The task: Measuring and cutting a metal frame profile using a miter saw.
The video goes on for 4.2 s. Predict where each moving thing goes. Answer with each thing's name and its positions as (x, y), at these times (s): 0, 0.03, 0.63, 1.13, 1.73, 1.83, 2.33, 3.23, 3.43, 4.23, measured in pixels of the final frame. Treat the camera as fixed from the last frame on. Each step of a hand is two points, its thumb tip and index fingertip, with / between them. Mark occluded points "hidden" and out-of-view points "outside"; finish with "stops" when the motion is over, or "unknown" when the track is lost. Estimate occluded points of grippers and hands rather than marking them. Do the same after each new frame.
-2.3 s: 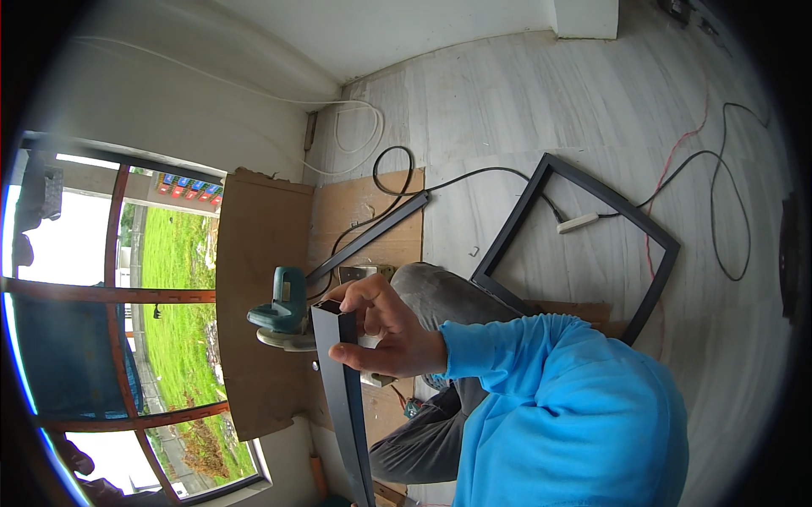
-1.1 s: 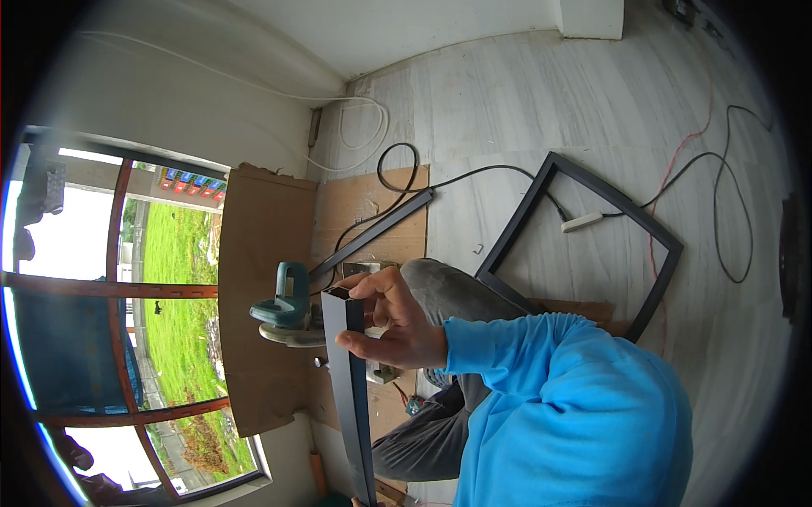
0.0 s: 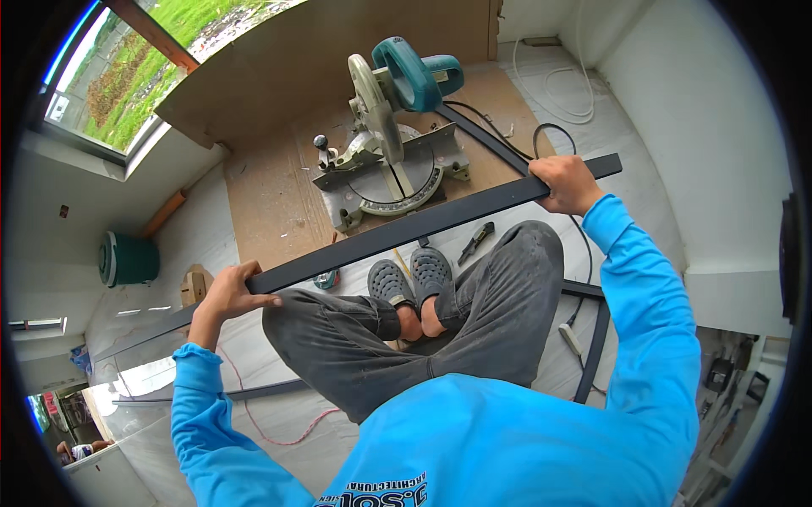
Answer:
long dark metal profile: (355, 247) (357, 243) (315, 210) (303, 208) (281, 219) stops
Makita miter saw with teal handle: (391, 114) (391, 114) (391, 114) (391, 114) (391, 114) (391, 114) (390, 112) (383, 143) stops
left hand: (279, 300)/(262, 277) (283, 293)/(266, 275) (326, 219)/(307, 226) (326, 206)/(308, 213) (332, 203)/(317, 198) (333, 201)/(321, 197) (335, 199)/(323, 189) stops
right hand: (535, 193)/(540, 181) (532, 189)/(536, 177) (490, 155)/(488, 147) (489, 141)/(488, 133) (494, 134)/(496, 124) (495, 131)/(498, 122) (493, 55)/(490, 46) (440, 156)/(445, 124) stops

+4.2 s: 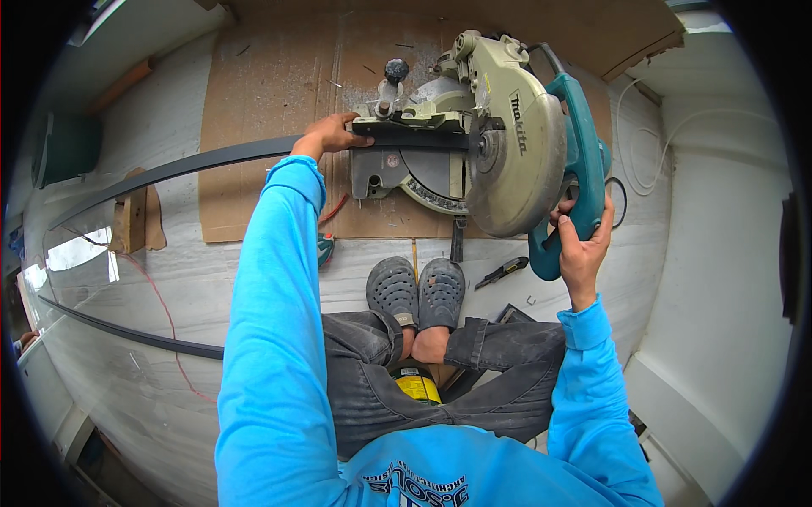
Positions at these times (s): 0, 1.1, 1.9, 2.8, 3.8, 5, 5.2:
left hand: (368, 144)/(356, 118) (370, 143)/(356, 116) (383, 150)/(358, 117) stops
right hand: (565, 217)/(590, 185) (563, 218)/(587, 187) (598, 208)/(597, 172) (570, 206)/(593, 175) (562, 211)/(578, 190) (557, 214)/(576, 192) (554, 215)/(572, 194)

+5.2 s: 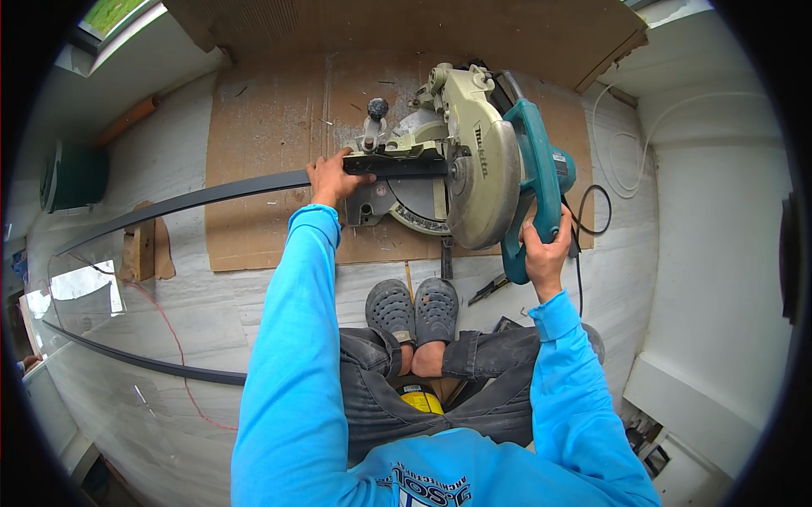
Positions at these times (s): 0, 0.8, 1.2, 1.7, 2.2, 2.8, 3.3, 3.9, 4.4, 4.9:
long dark metal profile: (258, 184) (254, 184) (252, 185) (276, 183) (267, 183) (170, 266) stops
Makita miter saw with teal handle: (483, 169) (478, 168) (479, 166) (508, 123) stops
dark rectangular metal frame: (507, 328) (507, 328) (507, 328) (507, 328) (507, 328) (507, 328) (507, 328) (507, 328) (608, 432) (660, 403)
short dark grooved metal profile: hidden hidden hidden (541, 170) (547, 180) (726, 394) (84, 185) (181, 328) (189, 278) (117, 303)
right hand: (529, 224)/(544, 204) (520, 229)/(535, 215) (522, 225)/(532, 215) (617, 154)/(606, 151) (549, 179)/(545, 182) (728, 357)/(736, 332) (451, 388)/(460, 383) (455, 402)/(459, 394) (650, 436)/(637, 425) outside/(700, 475)

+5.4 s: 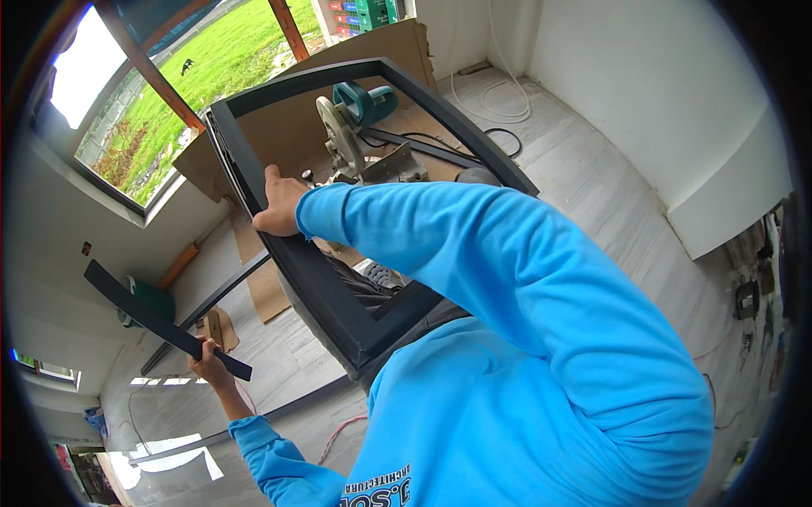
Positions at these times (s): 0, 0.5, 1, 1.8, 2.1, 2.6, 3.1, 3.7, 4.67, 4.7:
short dark grooved metal profile: (162, 327) (176, 315) (244, 210) (304, 112) (326, 120) (350, 102) (378, 113) (342, 109) (401, 118) (400, 120)
short dark flat metal strip: hidden hidden hidden hidden (332, 136) (134, 251) hidden hidden hidden hidden
left hand: (208, 340)/(203, 337) (215, 323)/(205, 321) (261, 245)/(266, 232) (322, 139)/(313, 132) (343, 170)/(342, 153) (143, 238)/(134, 240) (335, 369)/(330, 368) (275, 243)/(266, 230) (365, 220)/(364, 207) (366, 223)/(364, 210)
right hand: (261, 223)/(277, 184) (261, 283)/(272, 229) (252, 212)/(246, 210) (312, 121)/(310, 106) (342, 148)/(326, 136) (351, 127)/(343, 116) (403, 110)/(383, 106) (334, 118)/(333, 121) (407, 104)/(399, 104) (402, 106)/(395, 104)

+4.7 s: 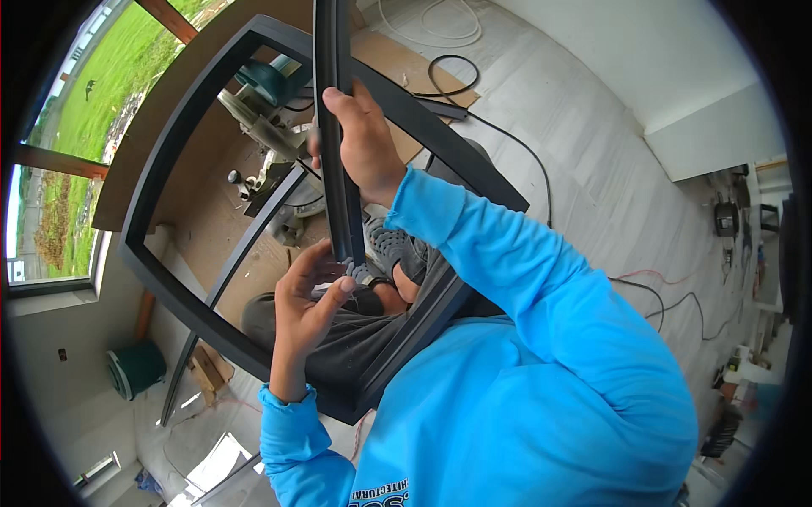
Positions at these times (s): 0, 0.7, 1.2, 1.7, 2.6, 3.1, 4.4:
short dark grooved metal profile: (335, 133) (419, 87) (475, 147) (429, 183) (345, 300) (304, 191) (417, 279)
left hand: (329, 277)/(318, 252) (363, 287)/(365, 257) (368, 285)/(371, 255) (362, 352)/(349, 316) (326, 418)/(310, 385) (395, 333)/(349, 282) (375, 365)/(353, 350)
right hand: (331, 95)/(318, 92) (403, 112)/(406, 80) (573, 54)/(561, 41) (534, 28)/(487, 21) (357, 244)/(345, 245) (354, 244)/(305, 207) (415, 296)/(413, 283)

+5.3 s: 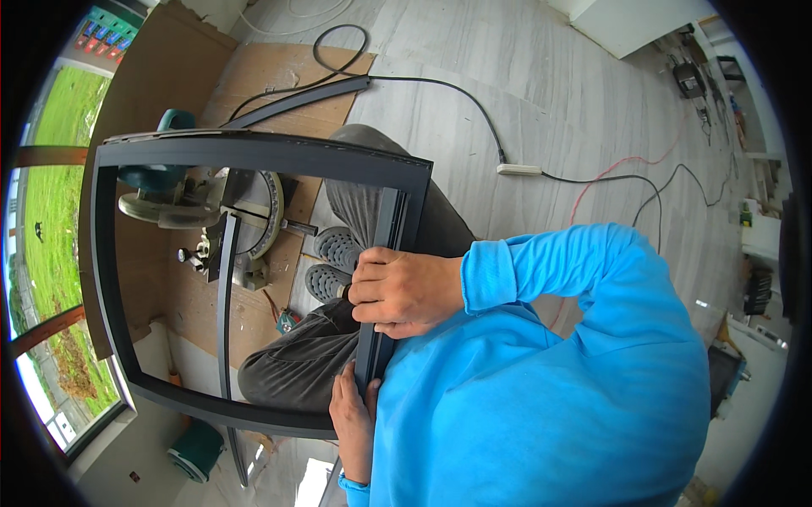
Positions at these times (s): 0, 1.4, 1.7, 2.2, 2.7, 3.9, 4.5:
short dark grooved metal profile: (379, 285) (372, 328) (378, 332) (389, 334) (390, 349) (368, 309) (149, 323)
left hand: (376, 378)/(351, 361) (369, 347)/(364, 348) (379, 345)/(366, 344) (384, 347)/(373, 344) (399, 354)/(377, 352) (355, 390)/(354, 385) (229, 386)/(233, 377)
right hand: (384, 325)/(365, 315) (396, 262)/(373, 261) (400, 265)/(377, 260) (411, 265)/(384, 262) (417, 283)/(390, 270) (389, 329)/(376, 313) (245, 308)/(175, 267)

